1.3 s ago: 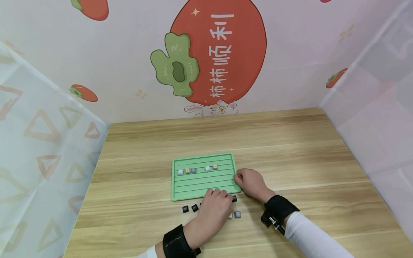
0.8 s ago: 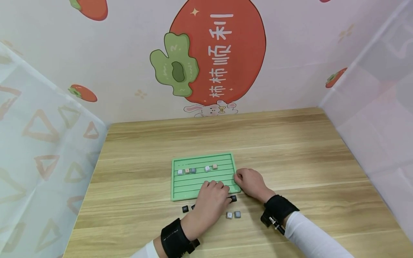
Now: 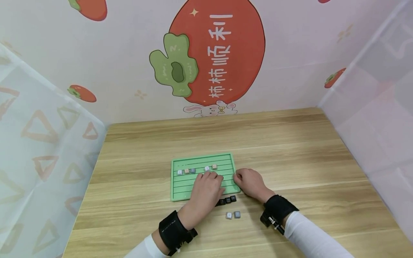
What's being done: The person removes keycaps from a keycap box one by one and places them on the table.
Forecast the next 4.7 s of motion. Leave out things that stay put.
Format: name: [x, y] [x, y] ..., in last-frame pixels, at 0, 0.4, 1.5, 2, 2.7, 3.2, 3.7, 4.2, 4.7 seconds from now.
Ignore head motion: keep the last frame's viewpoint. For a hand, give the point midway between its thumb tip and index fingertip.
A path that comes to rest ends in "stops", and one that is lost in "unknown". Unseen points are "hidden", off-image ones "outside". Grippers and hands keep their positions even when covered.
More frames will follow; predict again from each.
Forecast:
left hand: [221, 186] [219, 183] [213, 173] [212, 170] [213, 167] [213, 168] [212, 169] [212, 169] [214, 174]

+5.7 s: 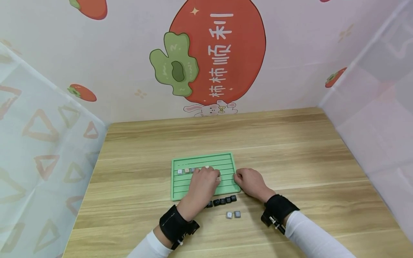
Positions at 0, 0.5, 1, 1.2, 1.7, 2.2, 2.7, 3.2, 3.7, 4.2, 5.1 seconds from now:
beige keycap: hidden hidden hidden hidden [220, 193] [220, 197] [220, 201] [222, 206] [222, 210] [223, 214] [224, 215]
left hand: [217, 181] [216, 186] [217, 190] [217, 191] [218, 196] [218, 200] [218, 203] [219, 207] [220, 212] [220, 216] [222, 217]

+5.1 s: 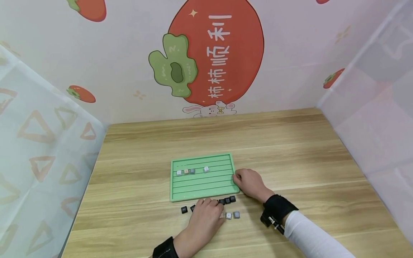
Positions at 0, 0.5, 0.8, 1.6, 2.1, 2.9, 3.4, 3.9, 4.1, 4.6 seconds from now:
left hand: [221, 218] [218, 207] [215, 200] [210, 182] [208, 176] [206, 171] stops

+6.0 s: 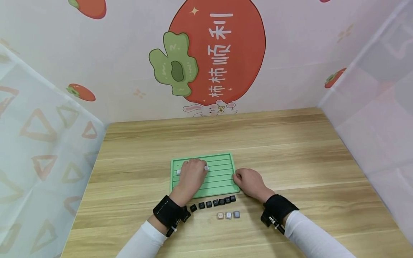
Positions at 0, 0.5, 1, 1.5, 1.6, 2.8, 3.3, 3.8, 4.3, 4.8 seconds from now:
white keycap: [206, 168] [207, 169] [208, 170] [208, 173] [207, 173] [209, 180] [210, 182] [212, 187] [214, 191] [213, 194]
left hand: [203, 170] [204, 170] [205, 172] [206, 175] [206, 175] [207, 182] [208, 185] [211, 189] [212, 192] [211, 196]

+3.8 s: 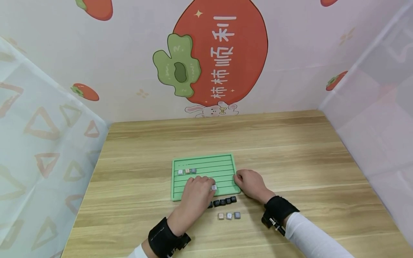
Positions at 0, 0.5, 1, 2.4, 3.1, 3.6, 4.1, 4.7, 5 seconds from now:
white keycap: [214, 187] [215, 191] [214, 194] [214, 210] [215, 214] stops
left hand: [212, 189] [213, 193] [212, 196] [212, 211] [213, 216] stops

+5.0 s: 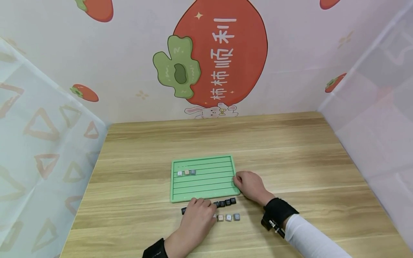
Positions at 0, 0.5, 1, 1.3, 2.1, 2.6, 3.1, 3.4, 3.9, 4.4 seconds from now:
left hand: [213, 217] [211, 210] [210, 205] [209, 202] [205, 195] [202, 189] [198, 183] [197, 179] [193, 173] [192, 172]

